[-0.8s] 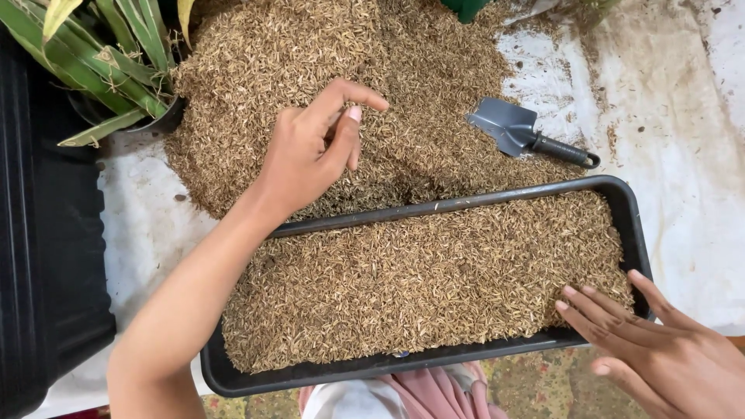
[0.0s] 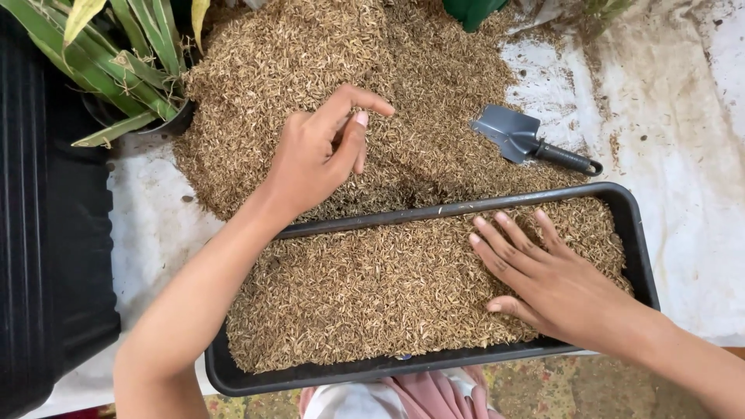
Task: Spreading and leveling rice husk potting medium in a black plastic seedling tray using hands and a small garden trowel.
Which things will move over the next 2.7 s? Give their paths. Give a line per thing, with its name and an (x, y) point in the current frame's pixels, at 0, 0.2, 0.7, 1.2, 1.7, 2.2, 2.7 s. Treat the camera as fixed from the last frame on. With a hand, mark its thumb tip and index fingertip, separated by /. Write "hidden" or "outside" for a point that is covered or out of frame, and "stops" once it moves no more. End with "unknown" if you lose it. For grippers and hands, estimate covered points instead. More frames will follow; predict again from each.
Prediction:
right hand: (488, 306)/(471, 238) (470, 322)/(444, 261) (431, 344)/(387, 306) (401, 339)/(360, 305) (420, 318)/(385, 265) (539, 254)/(560, 182) (394, 318)/(365, 257)

